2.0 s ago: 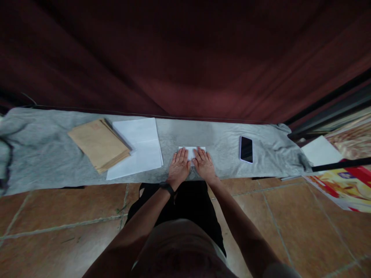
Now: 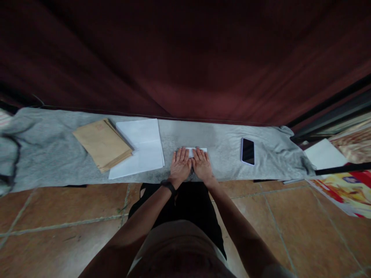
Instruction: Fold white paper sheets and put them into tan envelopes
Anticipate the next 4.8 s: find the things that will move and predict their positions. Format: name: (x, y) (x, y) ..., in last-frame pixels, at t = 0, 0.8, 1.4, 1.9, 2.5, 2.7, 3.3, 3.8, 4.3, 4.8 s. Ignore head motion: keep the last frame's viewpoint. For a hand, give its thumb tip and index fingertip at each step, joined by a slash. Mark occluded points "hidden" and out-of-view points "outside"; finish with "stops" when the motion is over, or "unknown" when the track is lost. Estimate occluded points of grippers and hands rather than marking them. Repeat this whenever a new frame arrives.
left hand: (189, 161)/(188, 151) (182, 164)/(178, 154) (183, 165)/(181, 155) (182, 166)/(183, 153) (182, 156)/(185, 153) (180, 161)/(187, 157) (179, 167)/(189, 162) (191, 162)/(190, 153) (190, 163)/(186, 152) (187, 165)/(182, 154)
right hand: (192, 160)/(192, 151) (204, 161)/(207, 152) (204, 159)/(206, 155) (204, 158)/(204, 159) (210, 154)/(208, 152) (211, 156)/(208, 154) (195, 161)/(192, 154) (193, 163)/(191, 154) (199, 163)/(202, 152) (204, 163)/(208, 153)

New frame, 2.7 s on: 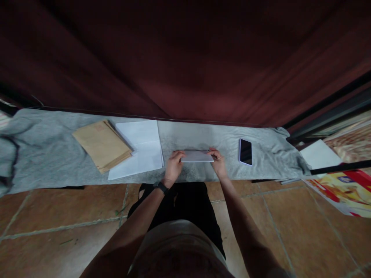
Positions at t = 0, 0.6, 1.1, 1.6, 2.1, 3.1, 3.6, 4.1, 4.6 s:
left hand: (179, 162)/(187, 158) (179, 168)/(189, 162) (190, 163)/(189, 154) (189, 164)/(185, 153) (186, 165)/(182, 154) (188, 176)/(190, 165) (188, 179)/(187, 165) (186, 180)/(184, 167) (117, 161)/(110, 153)
right hand: (209, 156)/(207, 155) (194, 162)/(191, 155) (192, 163)/(190, 154) (198, 163)/(201, 153) (203, 163)/(206, 154) (192, 166)/(192, 156) (201, 166)/(204, 156) (194, 167)/(194, 157) (192, 169)/(192, 159)

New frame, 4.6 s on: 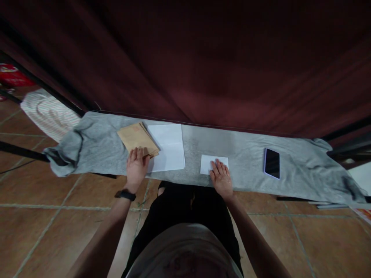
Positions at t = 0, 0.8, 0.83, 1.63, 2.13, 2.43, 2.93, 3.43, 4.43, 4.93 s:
tan envelope: (137, 141) (139, 142) (138, 141) (127, 142) (167, 150) (182, 158) (190, 165) (198, 180) (197, 183) (202, 206)
left hand: (148, 157)/(144, 149) (144, 154)/(137, 153) (144, 155)/(136, 154) (135, 153)/(127, 158) (179, 164)/(169, 170) (193, 174)/(184, 178) (201, 188)/(197, 191) (195, 194)/(203, 166) (193, 194)/(202, 172) (199, 216)/(212, 200)

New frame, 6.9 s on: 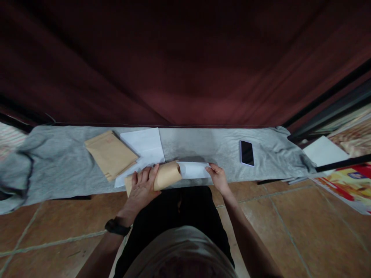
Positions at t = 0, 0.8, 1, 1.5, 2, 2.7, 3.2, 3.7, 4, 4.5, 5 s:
tan envelope: (154, 179) (164, 177) (168, 176) (174, 174) (186, 160) (189, 154) stops
left hand: (156, 189)/(158, 165) (163, 185)/(167, 164) (167, 184)/(173, 163) (173, 183)/(180, 163) (184, 176)/(186, 157) (192, 164)/(189, 163) (188, 163)/(187, 158) (196, 151)/(198, 142) (197, 150)/(199, 142) (198, 167)/(202, 159) (192, 180)/(196, 173)
right hand: (206, 167)/(205, 170) (195, 170)/(195, 178) (191, 173)/(190, 178) (194, 173)/(194, 181) (204, 167)/(201, 170) (200, 168)/(199, 171) (208, 168)/(205, 163) (200, 171)/(197, 164) (200, 171)/(196, 164) (201, 172)/(197, 165) (199, 175)/(197, 168)

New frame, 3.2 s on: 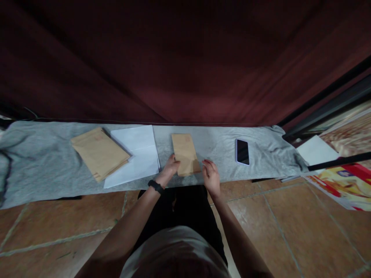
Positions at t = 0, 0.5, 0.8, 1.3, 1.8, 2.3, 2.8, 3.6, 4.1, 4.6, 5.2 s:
left hand: (183, 163)/(182, 157) (192, 150)/(194, 141) (192, 149)/(195, 141) (193, 167)/(197, 159) (187, 180)/(191, 173) (182, 173)/(185, 173) (178, 178)/(183, 172) (191, 172)/(192, 161) (190, 151)/(193, 144) (192, 166)/(196, 159) (191, 183)/(194, 169)
right hand: (204, 168)/(200, 163) (195, 171)/(192, 164) (195, 170)/(191, 164) (196, 171)/(192, 164) (194, 175)/(192, 167) (196, 170)/(193, 167) (182, 184)/(181, 172) (195, 180)/(193, 170) stops

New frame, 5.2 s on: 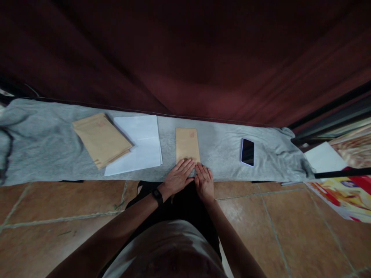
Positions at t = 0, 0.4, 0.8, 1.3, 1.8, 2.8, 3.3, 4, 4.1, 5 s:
tan envelope: (188, 148) (188, 148) (187, 147) (188, 147) (188, 147) (188, 147) (188, 147) (193, 140) (196, 144) (188, 149)
left hand: (192, 178)/(197, 164) (187, 177)/(194, 165) (186, 180)/(189, 165) (182, 182)/(185, 166) (180, 180)/(184, 166) (179, 181)/(182, 167) (181, 171)/(180, 161) (193, 161)/(191, 151) (192, 162)/(194, 153) (193, 158)/(195, 148)
right hand: (197, 177)/(196, 166) (185, 177)/(187, 163) (188, 177)/(189, 165) (197, 175)/(198, 165) (182, 178)/(184, 165) (186, 177)/(187, 165) (192, 175)/(193, 163) (195, 166)/(193, 161) unknown

